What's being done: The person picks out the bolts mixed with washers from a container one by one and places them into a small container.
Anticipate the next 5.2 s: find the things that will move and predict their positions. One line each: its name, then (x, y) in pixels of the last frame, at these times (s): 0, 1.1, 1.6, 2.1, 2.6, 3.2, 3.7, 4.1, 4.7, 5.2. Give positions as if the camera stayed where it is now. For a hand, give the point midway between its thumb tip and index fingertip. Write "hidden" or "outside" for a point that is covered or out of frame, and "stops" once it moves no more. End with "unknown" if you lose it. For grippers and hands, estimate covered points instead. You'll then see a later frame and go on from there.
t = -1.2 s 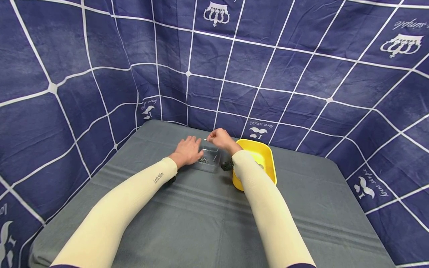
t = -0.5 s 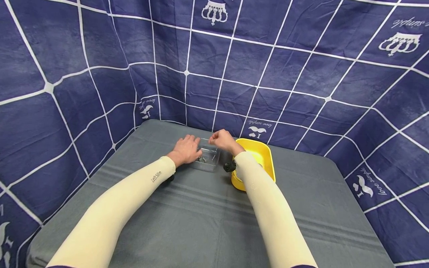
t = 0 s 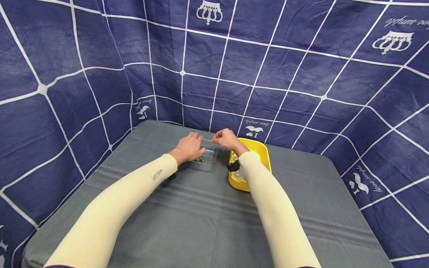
left hand: (200, 144) (218, 146) (225, 148) (228, 148) (233, 150) (234, 153) stops
right hand: (209, 142) (226, 144) (232, 145) (238, 148) (240, 149) stops

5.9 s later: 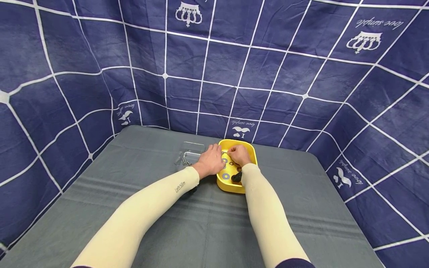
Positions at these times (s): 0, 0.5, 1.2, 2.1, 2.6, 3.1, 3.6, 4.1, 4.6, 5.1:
small silver bolt: (226, 151) (227, 152) (228, 151) (225, 144) (215, 139) (206, 138) (198, 139) (192, 141) (188, 142) (188, 143)
left hand: (219, 156) (220, 157) (219, 156) (215, 151) (206, 148) (196, 148) (187, 149) (180, 150) stops
right hand: (226, 155) (228, 156) (229, 155) (224, 144) (215, 140) (206, 139) (199, 140) (193, 142) (190, 144) (188, 144)

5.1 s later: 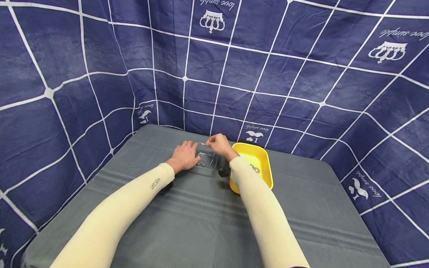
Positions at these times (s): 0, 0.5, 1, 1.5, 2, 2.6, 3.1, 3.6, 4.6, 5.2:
left hand: (195, 151) (195, 151) (195, 150) (202, 150) (210, 150) (217, 150) (224, 151) (230, 151) (234, 157) (235, 157)
right hand: (204, 145) (205, 146) (211, 145) (217, 145) (224, 146) (233, 148) (239, 150) (244, 152) (242, 156) (238, 159)

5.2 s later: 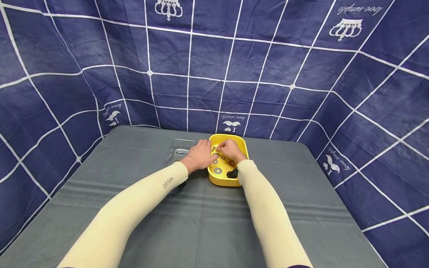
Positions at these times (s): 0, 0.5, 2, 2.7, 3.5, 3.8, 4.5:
small silver bolt: (214, 148) (214, 148) (214, 148) (216, 149) (218, 145) (217, 140) (209, 136)
left hand: (211, 150) (209, 150) (210, 149) (209, 149) (209, 149) (206, 146) (194, 142)
right hand: (215, 151) (212, 152) (215, 152) (216, 152) (218, 146) (216, 142) (209, 137)

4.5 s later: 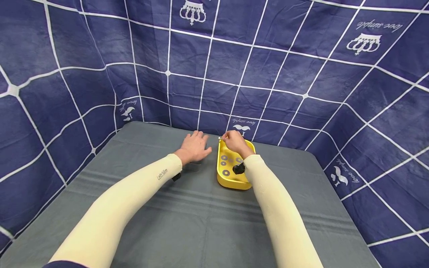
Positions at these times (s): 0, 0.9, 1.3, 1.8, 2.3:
small silver bolt: (221, 138) (207, 138) (201, 139) (196, 141) (191, 143)
left hand: (206, 143) (191, 142) (184, 143) (182, 144) (181, 146)
right hand: (221, 139) (207, 139) (201, 140) (195, 141) (191, 143)

